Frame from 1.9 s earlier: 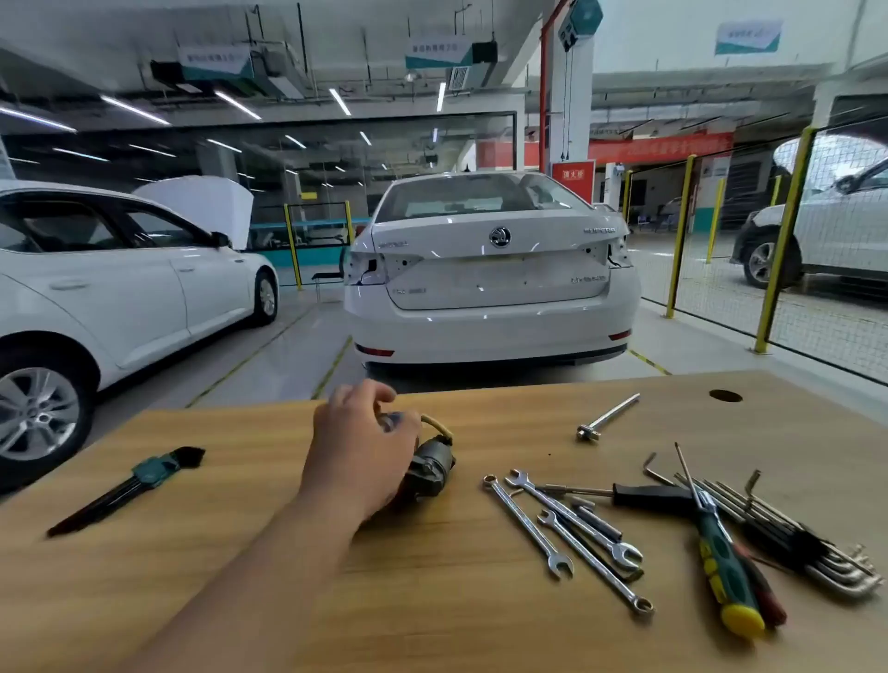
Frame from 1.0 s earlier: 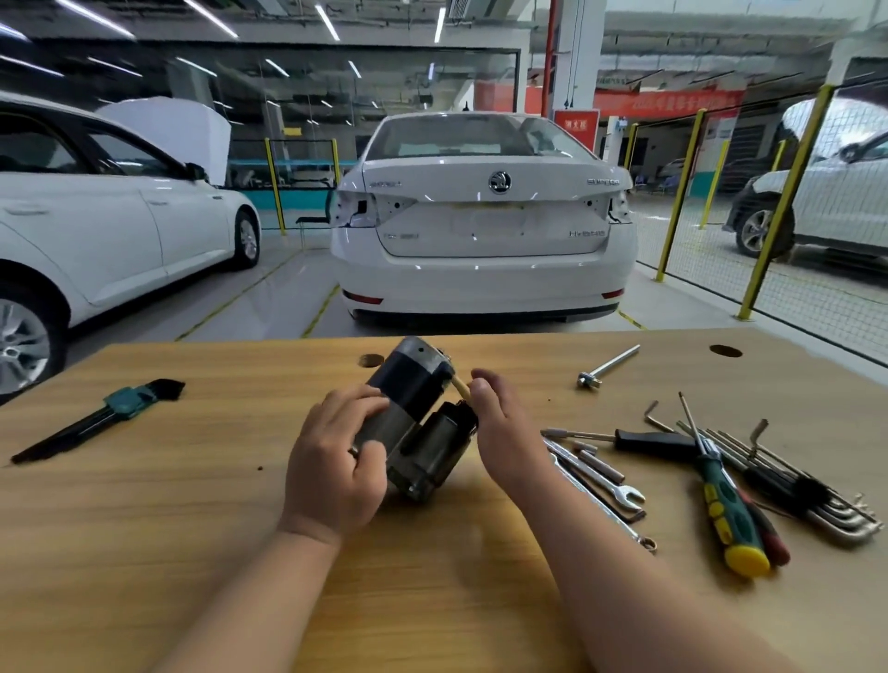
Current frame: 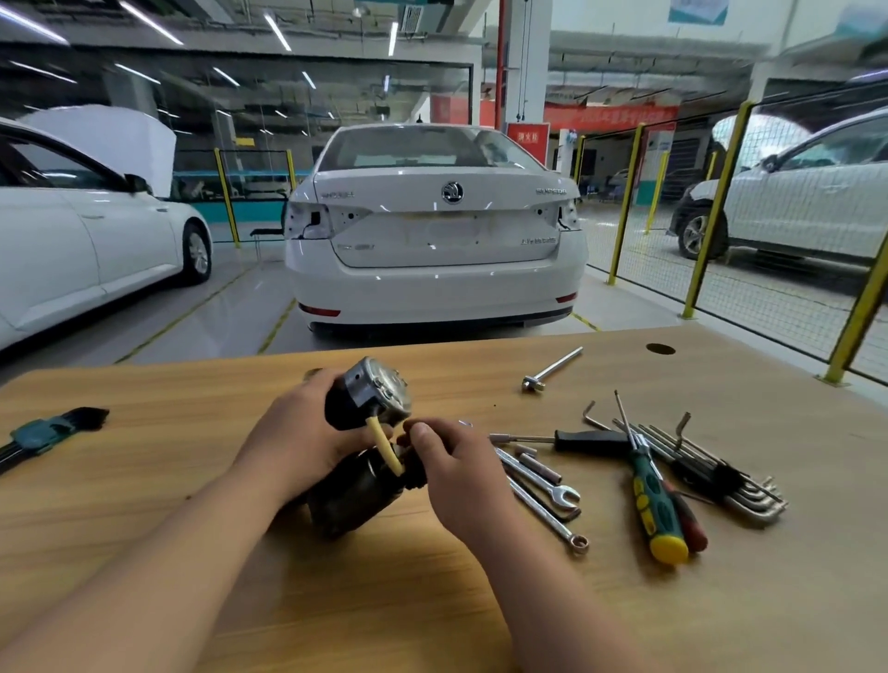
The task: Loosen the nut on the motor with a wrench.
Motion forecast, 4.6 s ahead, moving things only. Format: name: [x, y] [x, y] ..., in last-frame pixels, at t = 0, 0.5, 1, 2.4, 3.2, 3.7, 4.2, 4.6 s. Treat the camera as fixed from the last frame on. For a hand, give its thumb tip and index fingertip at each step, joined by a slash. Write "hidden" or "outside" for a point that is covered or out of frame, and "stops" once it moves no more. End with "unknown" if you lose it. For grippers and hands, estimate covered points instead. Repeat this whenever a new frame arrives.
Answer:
grey and black starter motor: [358, 451] [384, 445] [386, 446] [396, 460] [385, 454] [394, 454] [380, 444] [372, 442]
left hand: [396, 430]/[368, 376] [413, 431]/[397, 377] [414, 432]/[395, 370] [442, 437]/[419, 368] [418, 432]/[398, 370] [434, 436]/[409, 371] [401, 409]/[365, 374] [364, 349]/[352, 408]
right hand: [412, 426]/[391, 438] [550, 407]/[530, 389] [475, 421]/[464, 418] [424, 482]/[431, 456] [412, 477]/[414, 454] [475, 430]/[476, 441] [402, 483]/[445, 417] [375, 429]/[397, 420]

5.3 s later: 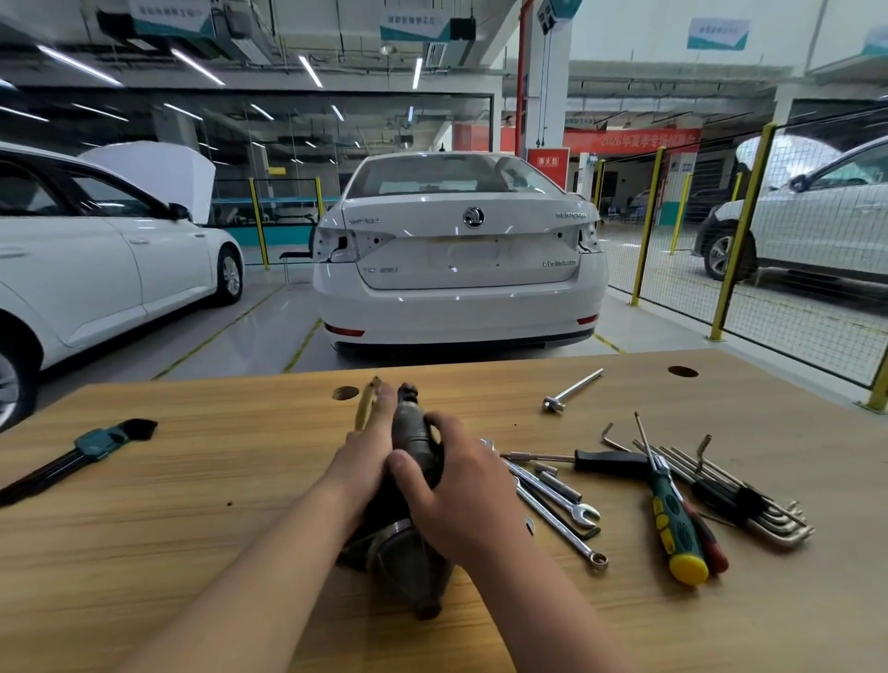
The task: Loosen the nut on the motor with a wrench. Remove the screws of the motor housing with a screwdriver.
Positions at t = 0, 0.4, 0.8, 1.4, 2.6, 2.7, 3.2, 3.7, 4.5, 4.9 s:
grey and black starter motor: [393, 500] [409, 492] [430, 491] [427, 491] [430, 454] stops
red ratchet with black-handled extension: [617, 463] [617, 463] [617, 463] [617, 463] [617, 463] [617, 463] [617, 463] [625, 467] [651, 420] [673, 396]
green and yellow screwdriver: [673, 522] [673, 522] [673, 522] [673, 522] [673, 522] [673, 522] [673, 522] [673, 522] [586, 482] [557, 446]
short chrome socket: [545, 469] [545, 469] [545, 469] hidden [496, 457] [499, 442] [489, 437] [462, 418] hidden hidden
left hand: [395, 381]/[411, 438] [432, 394]/[408, 429] [467, 401]/[437, 412] [458, 391]/[423, 389] [521, 454]/[526, 434] [516, 438]/[525, 419] [494, 442]/[504, 420] [469, 415]/[472, 405] [500, 380]/[519, 397] [566, 454]/[530, 442]
right hand: [391, 455]/[412, 412] [406, 468]/[426, 404] [567, 442]/[553, 441] [550, 464]/[544, 457] [574, 464]/[565, 441] [619, 449]/[614, 434] [556, 465]/[546, 442] [654, 466]/[662, 469] [632, 406]/[621, 420] [661, 394]/[659, 398]

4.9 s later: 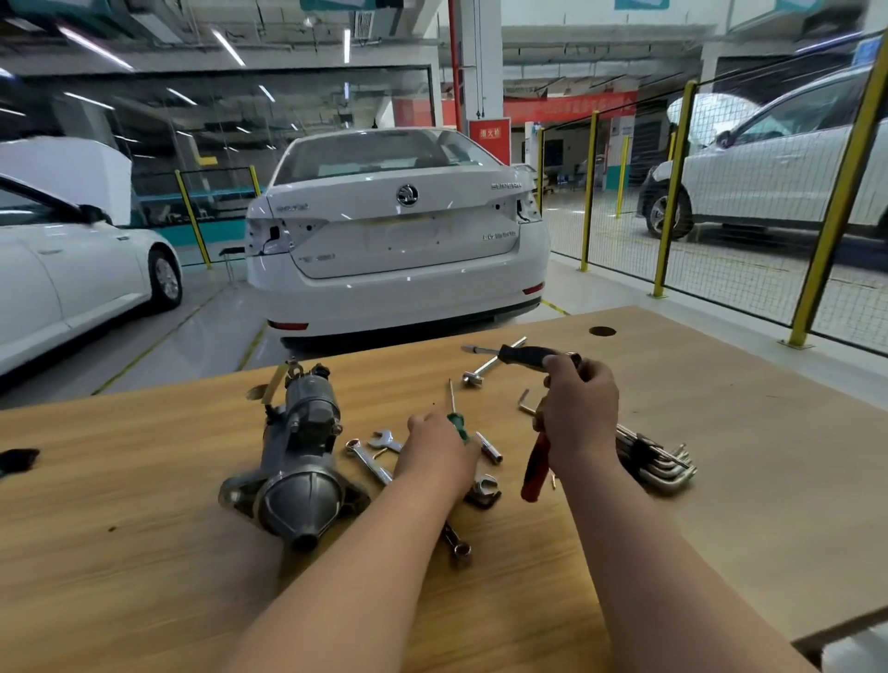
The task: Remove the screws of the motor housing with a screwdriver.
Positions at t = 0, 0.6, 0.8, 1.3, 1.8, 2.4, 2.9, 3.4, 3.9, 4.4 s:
red ratchet with black-handled extension: [541, 359] [509, 393] [507, 396] [539, 391] [591, 373] [607, 379] [486, 395] [222, 435] [165, 395] outside
green and yellow screwdriver: [457, 422] [491, 437] stops
short chrome socket: hidden hidden hidden hidden hidden hidden [356, 384] [282, 425] [270, 432] [244, 446]
left hand: [471, 428]/[440, 420] [373, 305]/[414, 329] [378, 340]/[410, 355] [408, 339]/[440, 351] [370, 309]/[388, 327] [542, 404]/[509, 387] [389, 388]/[370, 388] [304, 437]/[283, 428] [295, 427]/[267, 419] [274, 435]/[236, 446]
right hand: [550, 358]/[552, 362] [526, 392]/[505, 411] [518, 402]/[505, 418] [547, 405]/[537, 415] [599, 396]/[584, 401] [596, 397]/[587, 405] [529, 394]/[497, 400] [448, 407]/[421, 413] [437, 402]/[414, 402] [410, 407]/[390, 401]

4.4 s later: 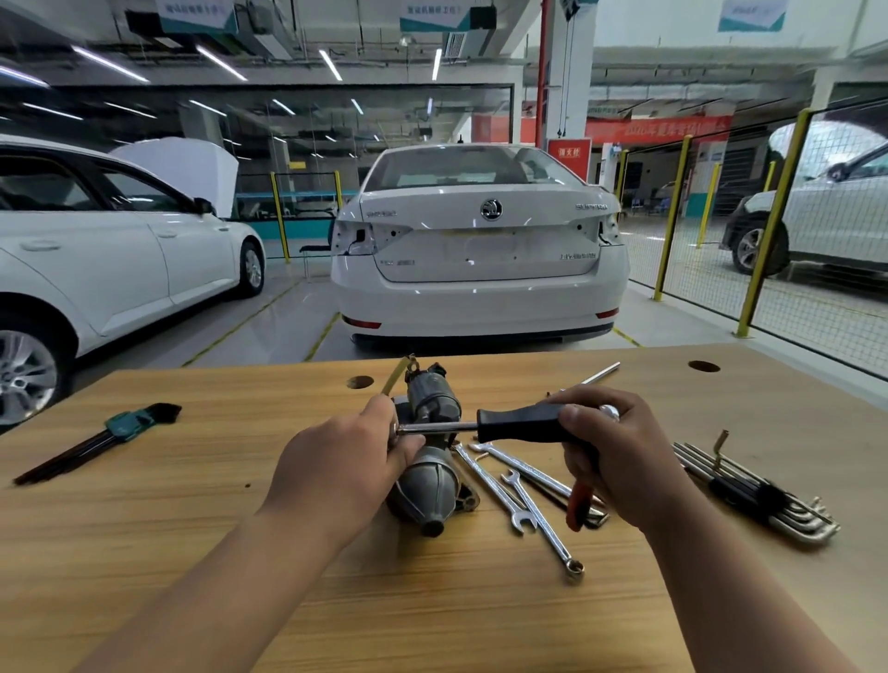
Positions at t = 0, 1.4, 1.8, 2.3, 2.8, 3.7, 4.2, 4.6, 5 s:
grey and black starter motor: [427, 454] [427, 454] [427, 454] [427, 454] [427, 454] [427, 454] [423, 461] [378, 467] [365, 474]
red ratchet with black-handled extension: [531, 423] [434, 504] [424, 476] [441, 491] [446, 510] [486, 486] [563, 464] [532, 467] [519, 459]
short chrome socket: [394, 430] [344, 549] hidden hidden hidden hidden [469, 400] [412, 421] [389, 432]
left hand: [420, 424]/[387, 428] [384, 545]/[355, 567] [395, 501]/[355, 536] [407, 527]/[366, 542] [405, 532]/[390, 535] [410, 458]/[382, 471] [475, 430]/[469, 364] [423, 437]/[395, 384] [402, 473]/[360, 415]
right hand: [561, 417]/[534, 408] [523, 452]/[503, 471] [483, 437]/[478, 432] [492, 438]/[494, 439] [490, 443]/[460, 423] [512, 448]/[492, 467] [576, 457]/[560, 454] [544, 454]/[529, 460] [528, 442]/[514, 451]

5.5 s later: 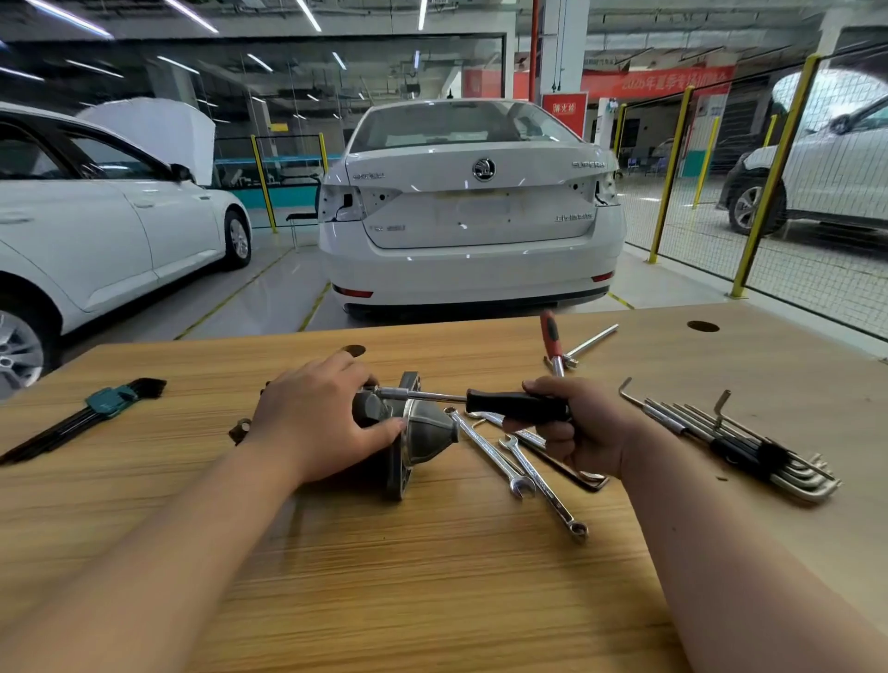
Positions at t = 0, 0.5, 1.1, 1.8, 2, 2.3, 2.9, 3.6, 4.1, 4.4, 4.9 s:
grey and black starter motor: [365, 437] [365, 437] [367, 433] [366, 436] [369, 436] [344, 425] stops
red ratchet with black-handled extension: [522, 407] [517, 403] [562, 400] [518, 408] [520, 401] [603, 400] [712, 358] [702, 353] [645, 361] [589, 399] [575, 416]
short chrome socket: [390, 393] [391, 393] [444, 359] [391, 394] [392, 393] [477, 364] hidden hidden hidden hidden hidden
long chrome socket: [663, 419] [663, 419] [663, 419] [663, 419] [663, 419] [663, 419] [663, 419] [575, 404] [501, 391] [450, 382] [437, 382]
left hand: [405, 418]/[377, 383] [403, 413]/[382, 386] [383, 398]/[394, 389] [385, 410]/[392, 383] [383, 413]/[393, 388] [501, 365]/[489, 370] [588, 420]/[570, 430] [676, 429]/[649, 397] [546, 349]/[543, 336] [439, 349]/[441, 343] [407, 332]/[418, 348]
right hand: [521, 387]/[503, 406] [518, 398]/[519, 399] [568, 386]/[566, 391] [522, 386]/[521, 395] [526, 378]/[529, 389] [606, 382]/[595, 394] [738, 320]/[722, 321] [710, 357]/[711, 343] [663, 359]/[653, 351] [614, 399]/[618, 396] [600, 380]/[587, 398]

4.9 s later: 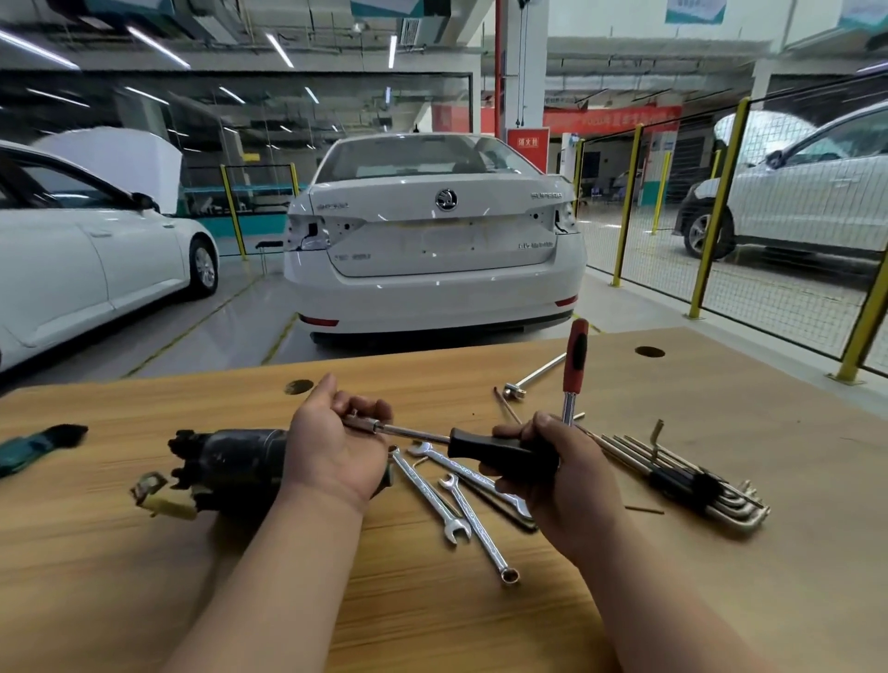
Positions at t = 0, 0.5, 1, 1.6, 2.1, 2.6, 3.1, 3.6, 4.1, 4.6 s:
grey and black starter motor: [257, 469] [257, 469] [288, 481] [295, 485] stops
red ratchet with black-handled extension: [505, 454] [493, 451] [528, 433] [482, 431] [474, 414] [477, 423] [472, 416] [471, 423] [475, 429] [474, 434]
long chrome socket: [361, 423] [375, 402] [389, 381] [334, 439] [335, 433] [341, 434] [332, 433] stops
left hand: [333, 371]/[340, 388] [337, 350]/[338, 367] [338, 368]/[349, 377] [280, 380]/[288, 417] [289, 384]/[297, 420] [341, 447]/[320, 427] [345, 449]/[324, 429] [341, 428]/[341, 423] stops
right hand: [530, 415]/[515, 435] [520, 410]/[497, 428] [533, 416]/[527, 423] [487, 412]/[482, 421] [475, 388]/[468, 411] [490, 394]/[481, 404] [505, 360]/[481, 383] [523, 402]/[495, 392] [519, 407]/[494, 398] [521, 411]/[504, 419]

